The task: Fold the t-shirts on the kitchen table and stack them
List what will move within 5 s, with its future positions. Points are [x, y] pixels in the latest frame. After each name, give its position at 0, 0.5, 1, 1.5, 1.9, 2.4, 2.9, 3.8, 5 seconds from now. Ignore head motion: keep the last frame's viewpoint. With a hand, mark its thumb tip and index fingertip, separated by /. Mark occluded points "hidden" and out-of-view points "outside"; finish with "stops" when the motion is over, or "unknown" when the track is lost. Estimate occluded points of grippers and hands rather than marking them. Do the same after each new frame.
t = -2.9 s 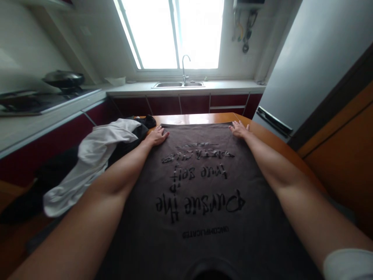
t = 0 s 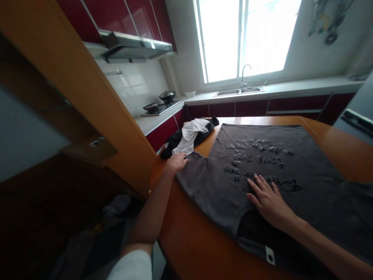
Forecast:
left hand: [190, 160]/[189, 157] [183, 164]/[175, 166] [179, 167]/[173, 167] [179, 163]/[179, 162] [204, 158]/[206, 151] [201, 157]/[205, 155] [207, 162]/[210, 160] [213, 166]/[219, 164] [216, 166]/[219, 157]
right hand: [249, 194]/[248, 181] [250, 194]/[249, 182] [250, 192]/[248, 181] [249, 191]/[248, 181] [249, 190]/[248, 181] [250, 189]/[248, 182] [245, 194]/[240, 191] [239, 189]/[236, 192] [226, 157]/[226, 152]

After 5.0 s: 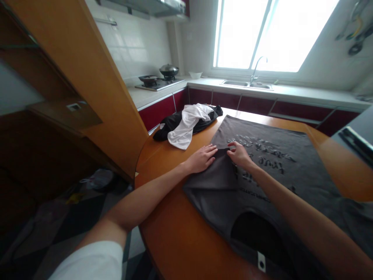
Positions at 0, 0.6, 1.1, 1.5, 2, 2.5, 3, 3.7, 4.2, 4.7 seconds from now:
left hand: [215, 158]/[220, 150] [217, 164]/[219, 153] [220, 167]/[223, 156] [221, 171]/[224, 158] [221, 171]/[224, 158] [219, 164]/[221, 152] [218, 165]/[219, 154] [216, 161]/[220, 151] unknown
right hand: [227, 151]/[227, 145] [227, 161]/[226, 142] [230, 164]/[231, 149] [230, 176]/[230, 160] [233, 176]/[231, 167] [227, 175]/[227, 162] stops

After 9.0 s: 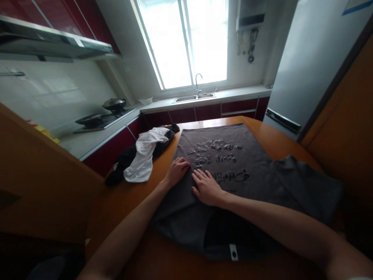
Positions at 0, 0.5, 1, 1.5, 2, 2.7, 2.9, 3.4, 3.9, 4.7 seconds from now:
left hand: [189, 166]/[191, 167] [186, 166]/[190, 165] [186, 181]/[185, 169] [185, 182]/[184, 169] [185, 182]/[184, 170] [178, 194]/[181, 178] [171, 198]/[169, 204] [174, 213]/[170, 219] [176, 214]/[177, 224] [183, 186]/[188, 184]

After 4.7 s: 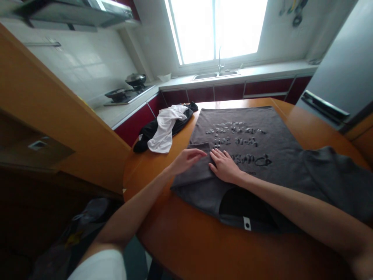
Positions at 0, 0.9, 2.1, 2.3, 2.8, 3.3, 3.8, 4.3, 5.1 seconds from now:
left hand: [202, 159]/[206, 158] [205, 158]/[205, 147] [206, 162]/[212, 151] [206, 163]/[212, 151] [207, 163]/[211, 152] [209, 163]/[213, 150] [203, 152]/[205, 144] [194, 147]/[195, 143] [201, 154]/[204, 152]
right hand: [210, 164]/[209, 152] [220, 142]/[218, 136] outside outside [305, 163]/[294, 157] [313, 134]/[305, 134] [284, 156]/[283, 144] [276, 163]/[273, 150] [275, 143]/[274, 139]

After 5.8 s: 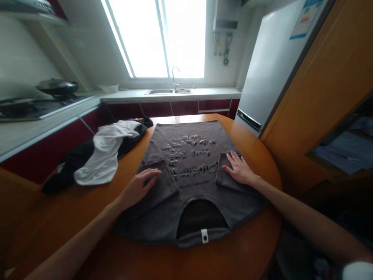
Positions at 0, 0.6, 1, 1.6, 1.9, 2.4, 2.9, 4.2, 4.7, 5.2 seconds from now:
left hand: [157, 178]/[162, 173] [151, 174]/[155, 169] [172, 206]/[182, 187] unknown
right hand: [223, 165]/[228, 153] [229, 158]/[234, 148] [212, 176]/[216, 161] unknown

